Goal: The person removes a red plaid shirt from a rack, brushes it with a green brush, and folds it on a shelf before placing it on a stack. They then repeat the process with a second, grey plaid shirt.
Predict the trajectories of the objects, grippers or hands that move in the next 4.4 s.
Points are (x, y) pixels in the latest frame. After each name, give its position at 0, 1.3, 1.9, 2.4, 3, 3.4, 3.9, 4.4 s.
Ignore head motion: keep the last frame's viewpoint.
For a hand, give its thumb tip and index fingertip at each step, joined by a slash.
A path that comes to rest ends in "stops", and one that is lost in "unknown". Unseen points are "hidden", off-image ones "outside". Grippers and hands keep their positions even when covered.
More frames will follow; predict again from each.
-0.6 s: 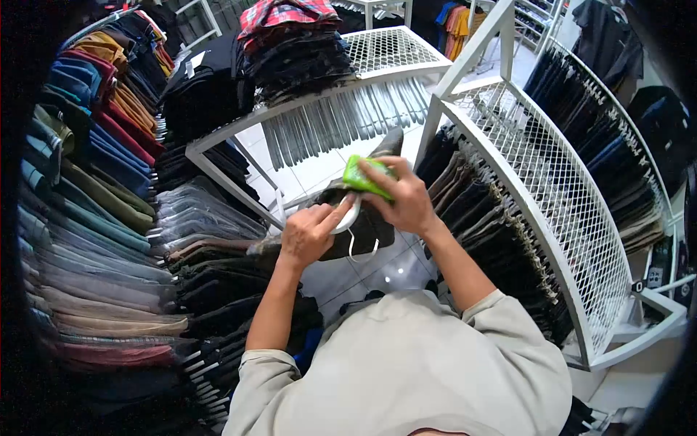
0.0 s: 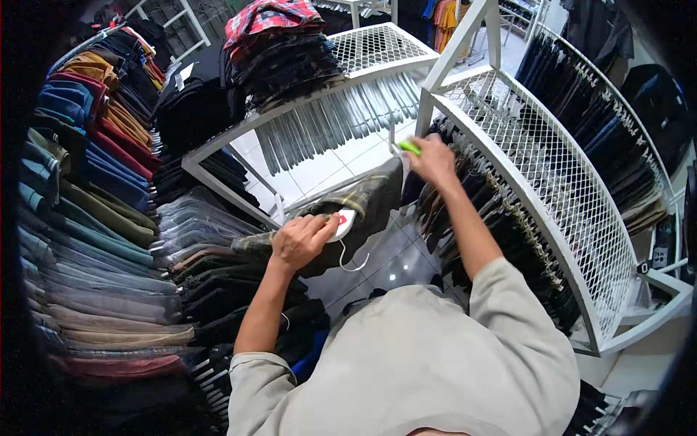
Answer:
grey plaid shirt on a white hanger: (346, 216) (336, 206) (330, 239) (313, 196) (322, 237) (334, 237) (340, 219) (338, 208)
green brush: (409, 147) (325, 264) (327, 199) (314, 240) (319, 162) (345, 154) (390, 135) (400, 122)
left hand: (327, 228)/(338, 214) (290, 155)/(304, 154) (309, 128)/(306, 133) (277, 126)/(289, 126) (287, 153)/(298, 154) (311, 158)/(319, 166) (332, 202)/(321, 197) (322, 224)/(319, 204)
right hand: (402, 152)/(411, 139) (333, 278)/(324, 246) (342, 224)/(321, 184) (324, 253)/(318, 208) (324, 185)/(324, 148) (346, 173)/(352, 134) (388, 143)/(394, 117) (397, 127)/(403, 106)

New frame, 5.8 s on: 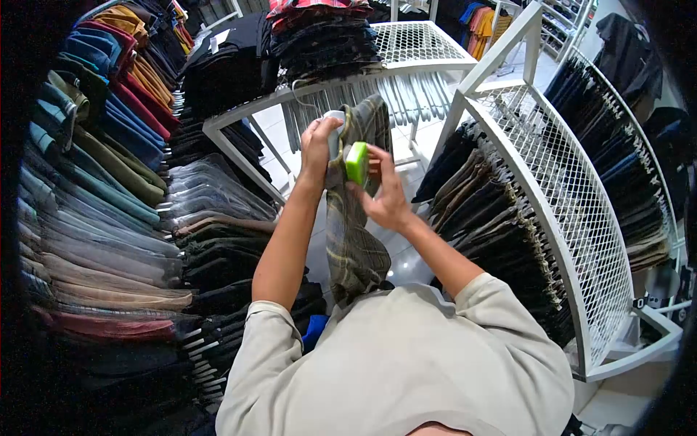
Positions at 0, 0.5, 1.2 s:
grey plaid shirt on a white hanger: (351, 213) (354, 197) (364, 200)
green brush: (356, 163) (372, 179) (454, 116)
left hand: (332, 119)/(339, 121) (333, 104)/(319, 115) (342, 152)/(331, 148)
right hand: (353, 183)/(365, 147) (353, 202)/(365, 163) (452, 125)/(466, 101)

